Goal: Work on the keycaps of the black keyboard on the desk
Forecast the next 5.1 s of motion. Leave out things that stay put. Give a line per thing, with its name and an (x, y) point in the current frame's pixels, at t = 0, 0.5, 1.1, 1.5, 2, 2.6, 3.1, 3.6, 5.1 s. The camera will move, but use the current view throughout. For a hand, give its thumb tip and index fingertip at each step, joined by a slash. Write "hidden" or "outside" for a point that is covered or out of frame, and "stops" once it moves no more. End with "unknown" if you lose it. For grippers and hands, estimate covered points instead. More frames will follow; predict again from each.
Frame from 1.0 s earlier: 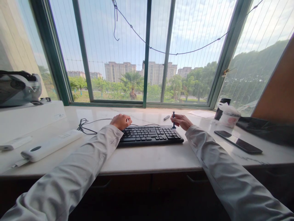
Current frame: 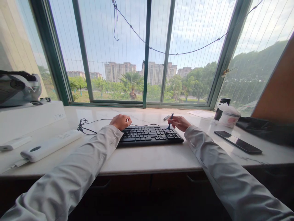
small blue keyboard cleaning brush: (170, 122) (171, 122) (173, 122) (174, 121) (174, 118) (175, 119) (175, 118) (174, 119) (173, 124)
right hand: (168, 120)/(168, 123) (169, 119)/(169, 123) (170, 119)/(170, 123) (170, 118)/(171, 122) (172, 115)/(173, 120) (173, 118)/(171, 117) (173, 118)/(172, 117) (171, 117)/(170, 117) (168, 123)/(172, 127)

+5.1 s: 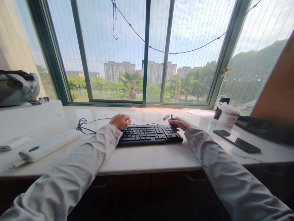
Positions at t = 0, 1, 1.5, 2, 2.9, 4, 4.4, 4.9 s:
small blue keyboard cleaning brush: (173, 123) (172, 121) (174, 117) (170, 121) (173, 119) (171, 120) (174, 120) (177, 118)
right hand: (168, 122)/(172, 126) (170, 121)/(170, 123) (171, 116)/(172, 121) (168, 120)/(170, 125) (170, 116)/(169, 120) (168, 118)/(169, 124) (172, 117)/(173, 124) (175, 115)/(175, 121)

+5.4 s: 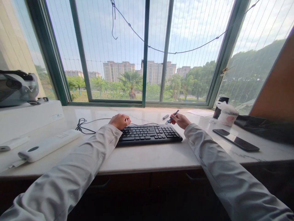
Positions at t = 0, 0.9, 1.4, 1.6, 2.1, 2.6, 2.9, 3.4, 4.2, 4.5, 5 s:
small blue keyboard cleaning brush: (173, 117) (170, 121) (170, 122) (170, 121) (168, 123) (170, 121) (171, 123) (171, 119) (171, 121) (172, 122) (170, 119)
right hand: (169, 115)/(170, 120) (167, 119)/(168, 123) (167, 121)/(169, 125) (167, 119)/(169, 124) (166, 122)/(166, 126) (167, 118)/(170, 125) (167, 121)/(171, 127) (169, 116)/(169, 122) (168, 119)/(172, 125) (169, 118)/(173, 125) (168, 118)/(167, 123)

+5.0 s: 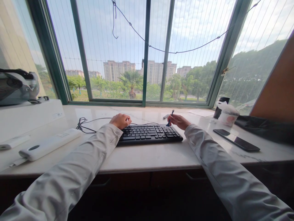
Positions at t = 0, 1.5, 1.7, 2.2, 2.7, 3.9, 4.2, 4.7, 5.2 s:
right hand: (168, 117)/(168, 123) (171, 114)/(170, 120) (167, 117)/(166, 122) (168, 117)/(168, 123) (170, 118)/(172, 123) (172, 118)/(174, 120) (172, 118)/(174, 121) (172, 120)/(175, 124) (170, 117)/(173, 121)

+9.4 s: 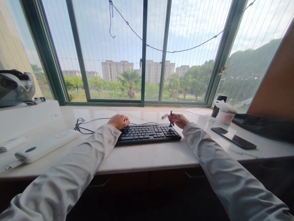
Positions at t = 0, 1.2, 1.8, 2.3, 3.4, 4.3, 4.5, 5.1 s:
right hand: (168, 116)/(171, 122) (171, 115)/(170, 116) (168, 115)/(171, 120) (167, 118)/(171, 123) (167, 117)/(168, 122) (166, 120)/(167, 123) (166, 123)/(166, 125) (168, 117)/(169, 124)

